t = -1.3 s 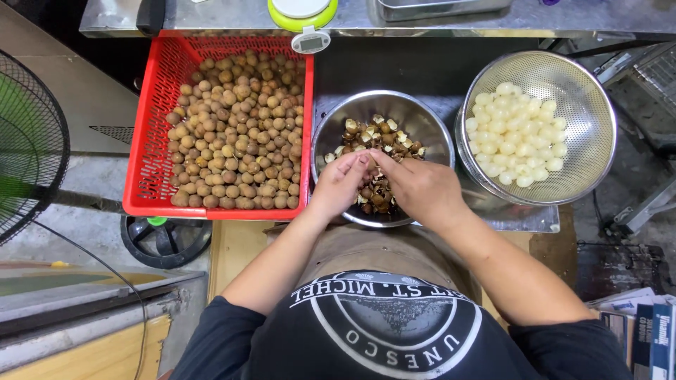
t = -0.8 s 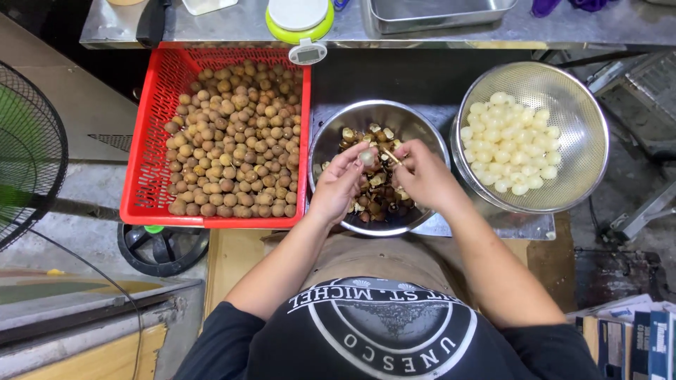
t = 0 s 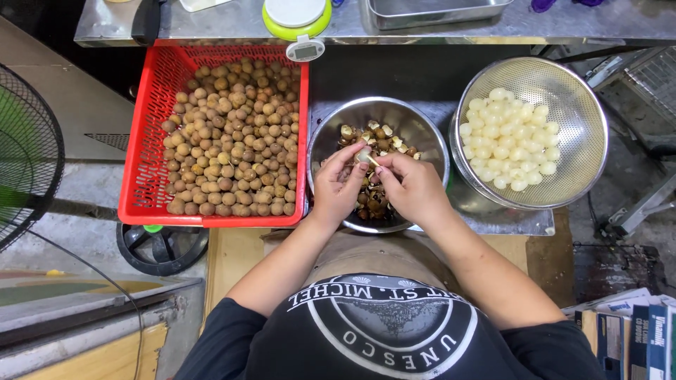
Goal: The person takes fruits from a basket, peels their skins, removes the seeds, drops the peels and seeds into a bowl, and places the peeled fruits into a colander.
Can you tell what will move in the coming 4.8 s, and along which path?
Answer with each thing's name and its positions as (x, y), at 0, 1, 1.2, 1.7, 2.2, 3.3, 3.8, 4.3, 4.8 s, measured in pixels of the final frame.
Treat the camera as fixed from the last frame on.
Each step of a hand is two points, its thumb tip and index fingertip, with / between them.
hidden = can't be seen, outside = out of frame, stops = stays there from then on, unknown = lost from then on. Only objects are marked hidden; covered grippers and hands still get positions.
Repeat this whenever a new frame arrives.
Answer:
thin pitting tool with wooden handle: (375, 163) (460, 191) (447, 185) (421, 170) (400, 159) hidden hidden hidden hidden
longan fruit: (362, 156) (363, 180) (367, 173) (365, 174) (376, 166) (375, 171) (495, 130) hidden hidden
left hand: (363, 165)/(362, 143) (359, 156)/(364, 187) (360, 157)/(355, 183) (355, 153)/(372, 175) (371, 170)/(375, 158) (377, 177)/(375, 160) (343, 179)/(345, 169) (296, 186)/(292, 181) (347, 162)/(359, 143)
right hand: (380, 169)/(374, 162) (384, 190)/(376, 176) (380, 184)/(383, 178) (376, 180)/(374, 191) (390, 168)/(391, 164) (387, 181)/(387, 162) (479, 144)/(487, 135) (423, 186)/(410, 178) (397, 186)/(388, 152)

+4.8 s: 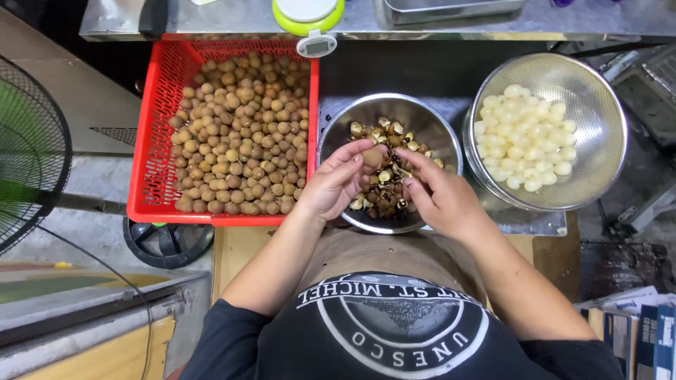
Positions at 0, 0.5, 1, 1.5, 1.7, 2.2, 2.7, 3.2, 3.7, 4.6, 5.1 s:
thin pitting tool with wooden handle: hidden hidden (496, 203) (423, 166) (403, 156) (393, 159) (386, 161) (384, 164) (478, 194) (483, 196) (390, 173)
longan fruit: (373, 157) (379, 155) (384, 159) (390, 185) (379, 156) (377, 151) (373, 150) (373, 158) (370, 180) (379, 176) (379, 169)
left hand: (357, 159)/(370, 140) (368, 157)/(380, 142) (381, 163)/(388, 151) (386, 183)/(394, 177) (369, 163)/(377, 144) (372, 158)/(373, 137) (366, 158)/(368, 141) (369, 163)/(372, 146) (370, 158)/(377, 181) (374, 166)/(380, 174) (371, 167)/(376, 171)
right hand: (408, 184)/(399, 150) (408, 185)/(394, 145) (405, 178)/(387, 153) (409, 148)/(403, 131) (406, 163)/(409, 140) (398, 169)/(392, 160) (390, 171)/(386, 163) (388, 175)/(390, 165) (401, 188)/(403, 186) (399, 184)/(398, 175) (393, 179)/(394, 176)

